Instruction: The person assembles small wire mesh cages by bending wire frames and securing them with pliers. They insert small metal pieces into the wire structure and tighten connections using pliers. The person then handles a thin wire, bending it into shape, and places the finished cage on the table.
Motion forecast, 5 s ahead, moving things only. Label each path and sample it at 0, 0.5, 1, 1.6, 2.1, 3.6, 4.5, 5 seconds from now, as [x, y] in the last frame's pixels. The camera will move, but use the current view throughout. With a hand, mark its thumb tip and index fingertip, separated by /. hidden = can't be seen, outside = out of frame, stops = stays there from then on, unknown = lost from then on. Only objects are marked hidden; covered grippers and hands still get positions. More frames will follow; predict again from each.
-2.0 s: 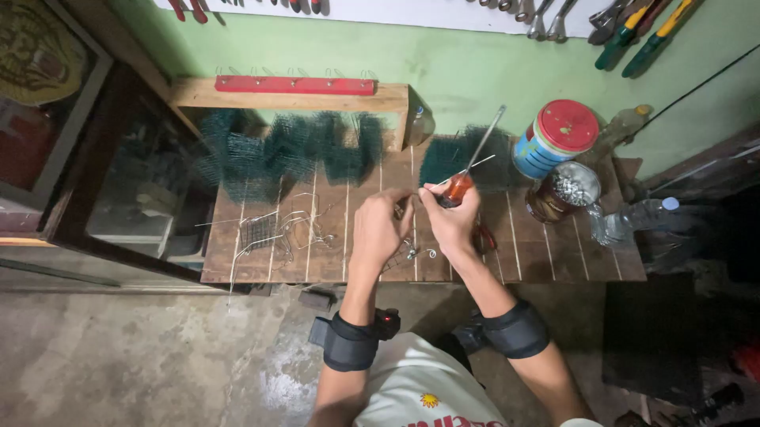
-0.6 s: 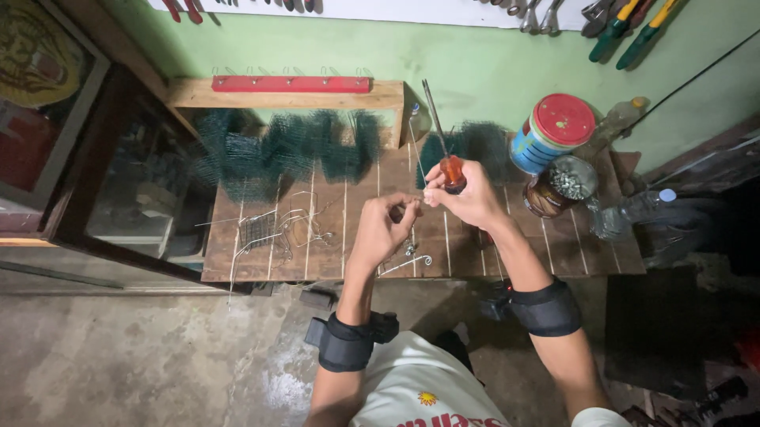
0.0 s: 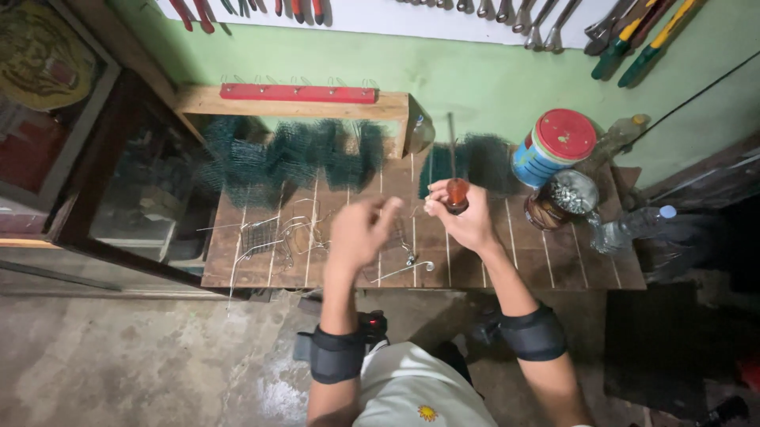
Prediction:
orange-handled screwdriver: [456, 183] [462, 171] [464, 183] [450, 215] [450, 217] [442, 202] [446, 233] [453, 229]
bent wire frame with mesh panel: [401, 216] [385, 220] [362, 220] [361, 225] [364, 224] [364, 232] [375, 229] [381, 221]
left hand: [397, 203]/[389, 208] [420, 216]/[417, 190] [395, 188]/[396, 174] [396, 183]/[396, 173] [398, 183]/[397, 176] [400, 188]/[398, 187] [397, 183]/[396, 177] [400, 182]/[402, 175]
right hand: [430, 203]/[431, 190] [432, 196]/[436, 183] [446, 205]/[452, 181] [452, 232]/[444, 200] [453, 232]/[442, 201] [459, 227]/[444, 202] [451, 230]/[435, 214] [459, 227]/[445, 220]

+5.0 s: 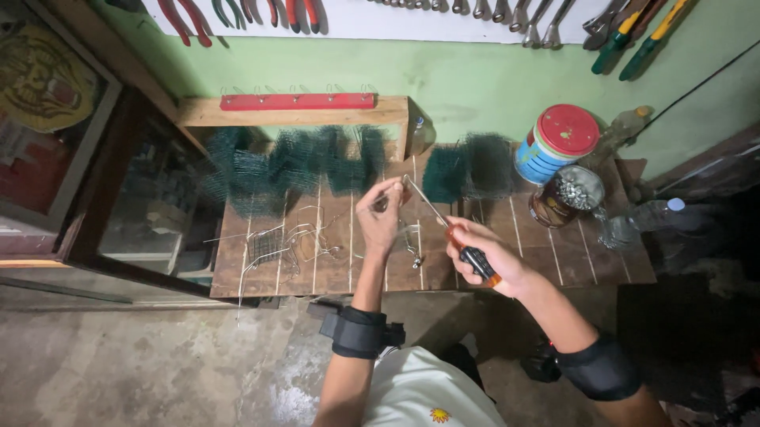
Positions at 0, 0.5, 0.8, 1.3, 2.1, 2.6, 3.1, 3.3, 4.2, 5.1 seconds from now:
orange-handled screwdriver: [454, 231] [463, 204] [453, 239] [453, 241] [451, 241] [448, 243] [445, 242] [444, 239] [483, 206] [482, 180]
bent wire frame with mesh panel: [381, 227] [376, 228] [373, 223] [377, 229] [380, 232] [378, 233] [378, 233] [378, 235] [363, 224] [402, 242]
left hand: [398, 186]/[401, 179] [407, 187]/[403, 185] [393, 180]/[388, 181] [402, 182]/[402, 172] [403, 184]/[407, 175] [401, 181]/[404, 173] [400, 182]/[402, 174] [400, 186]/[403, 177] [389, 177]/[390, 168] [426, 207]/[437, 194]
right hand: [460, 229]/[446, 222] [452, 219]/[452, 198] [456, 244]/[442, 215] [454, 244]/[441, 216] [454, 240]/[441, 216] [453, 240]/[439, 214] [450, 241]/[437, 216] [447, 244]/[436, 216] [457, 225]/[470, 221] [445, 196]/[460, 187]

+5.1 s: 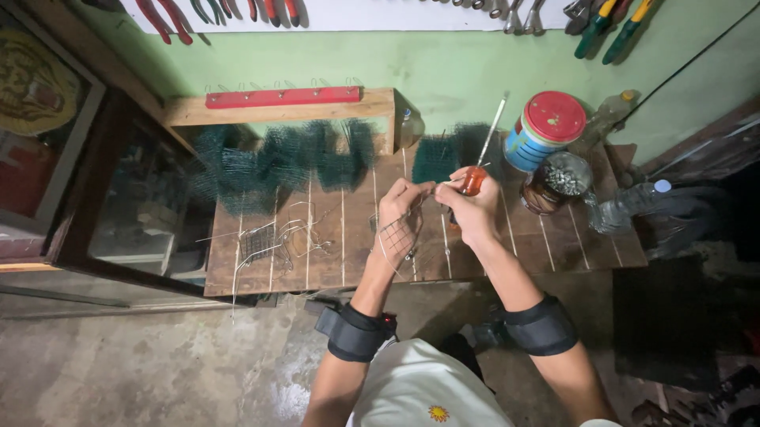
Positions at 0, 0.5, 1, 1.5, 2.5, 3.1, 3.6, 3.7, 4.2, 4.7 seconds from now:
orange-handled screwdriver: [477, 170] [457, 161] [501, 142] [495, 149] [485, 158] [483, 157] [494, 159] [498, 157] [544, 158] [500, 230]
bent wire frame with mesh panel: [398, 234] [389, 213] [385, 206] [408, 225] [412, 193] [409, 190] [405, 182] [409, 181] [417, 187] [430, 190]
left hand: [421, 198]/[431, 184] [422, 188]/[424, 183] [426, 186]/[429, 180] [423, 182]/[432, 168] [435, 188]/[443, 163] [427, 208]/[440, 160] [435, 192]/[425, 145] [413, 185]/[420, 152] [419, 189]/[418, 167] [435, 190]/[417, 156]
right hand: [441, 187]/[455, 177] [440, 181]/[443, 168] [472, 160]/[481, 141] [459, 169]/[471, 158] [455, 182]/[472, 173] [452, 180]/[469, 172] [460, 177]/[477, 174] [465, 176]/[481, 172] [526, 153]/[524, 164] [494, 231]/[494, 232]

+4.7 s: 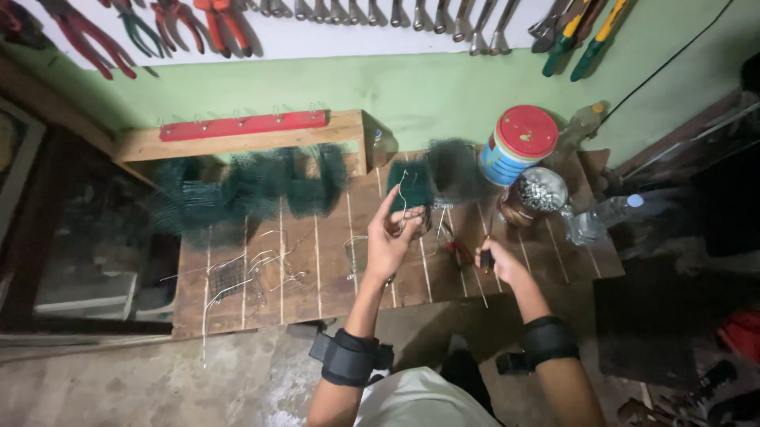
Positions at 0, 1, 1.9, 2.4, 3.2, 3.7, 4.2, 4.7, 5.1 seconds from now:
bent wire frame with mesh panel: [412, 219] [467, 214] [487, 209] [477, 213] [462, 224] [453, 240] stops
left hand: [417, 220]/[397, 185] [473, 207]/[453, 181] [488, 195]/[474, 177] [474, 195]/[459, 181] [458, 213]/[445, 200] [445, 227]/[427, 217] stops
right hand: [482, 245]/[482, 246] [502, 250]/[502, 242] [525, 192]/[519, 187] [513, 197]/[503, 191] [508, 203]/[499, 195] [499, 204]/[499, 198] [506, 201]/[502, 195] [503, 202]/[496, 195] [510, 191]/[509, 189]

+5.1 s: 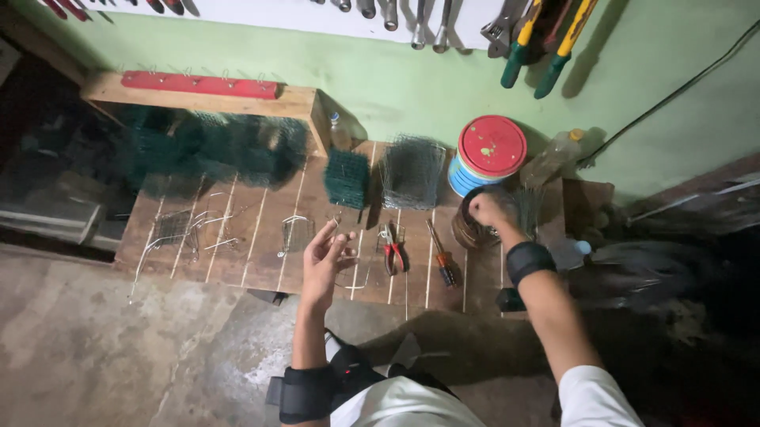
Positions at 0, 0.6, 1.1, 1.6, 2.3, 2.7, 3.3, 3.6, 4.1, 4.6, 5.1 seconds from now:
bent wire frame with mesh panel: [349, 249] [387, 238] [417, 255] [417, 257] [416, 263] [392, 248] [353, 260] [327, 262] [302, 268] [310, 274] [299, 278]
small silver metal piece: hidden [498, 190] [489, 189] [461, 185] [432, 210] [383, 192] [308, 201] hidden hidden hidden hidden
left hand: [342, 238]/[335, 221] [383, 222]/[380, 198] [430, 244]/[425, 218] [440, 256]/[432, 229] [431, 258]/[424, 230] [402, 242]/[393, 220] [282, 191]/[303, 177] [284, 198]/[299, 202] [269, 195]/[278, 203] [275, 195]/[301, 198] [262, 201]/[277, 216]
right hand: [473, 211]/[475, 209] [496, 196]/[506, 179] [484, 191]/[483, 177] [460, 193]/[468, 179] [445, 207]/[453, 180] [414, 233]/[411, 229] [340, 239]/[352, 240] [310, 246]/[325, 245] [290, 247]/[304, 249] [312, 253]/[322, 255] [410, 248]/[410, 242]

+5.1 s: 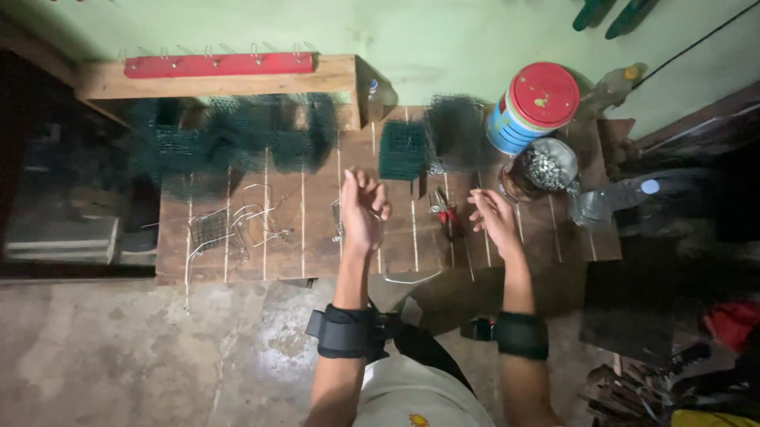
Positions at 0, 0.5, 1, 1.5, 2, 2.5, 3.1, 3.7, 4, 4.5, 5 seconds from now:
orange-handled screwdriver: [497, 215] [492, 218] [506, 209] [496, 147] [449, 159] [424, 173] [425, 181] [423, 189] stops
bent wire frame with mesh panel: [401, 246] [409, 254] [397, 275] [451, 224] [427, 233] [369, 245] [362, 250] [359, 261] [354, 267] [357, 268] [362, 267]
left hand: [344, 171]/[362, 185] [349, 178]/[365, 194] [351, 171]/[373, 191] [388, 114]/[403, 147] [372, 149]/[371, 110] [330, 148]/[334, 117] [343, 160]/[346, 147] [345, 169]/[348, 159] [344, 176]/[346, 167] [347, 177]/[350, 166] [349, 174]/[355, 161]
right hand: [478, 197]/[472, 192] [485, 240]/[487, 224] [506, 218]/[511, 219] [498, 184]/[498, 141] [444, 194]/[447, 157] [422, 203]/[427, 167] [444, 210]/[424, 176] [436, 215]/[417, 182] [436, 218]/[414, 187] [433, 204]/[402, 173] [436, 206]/[407, 175]

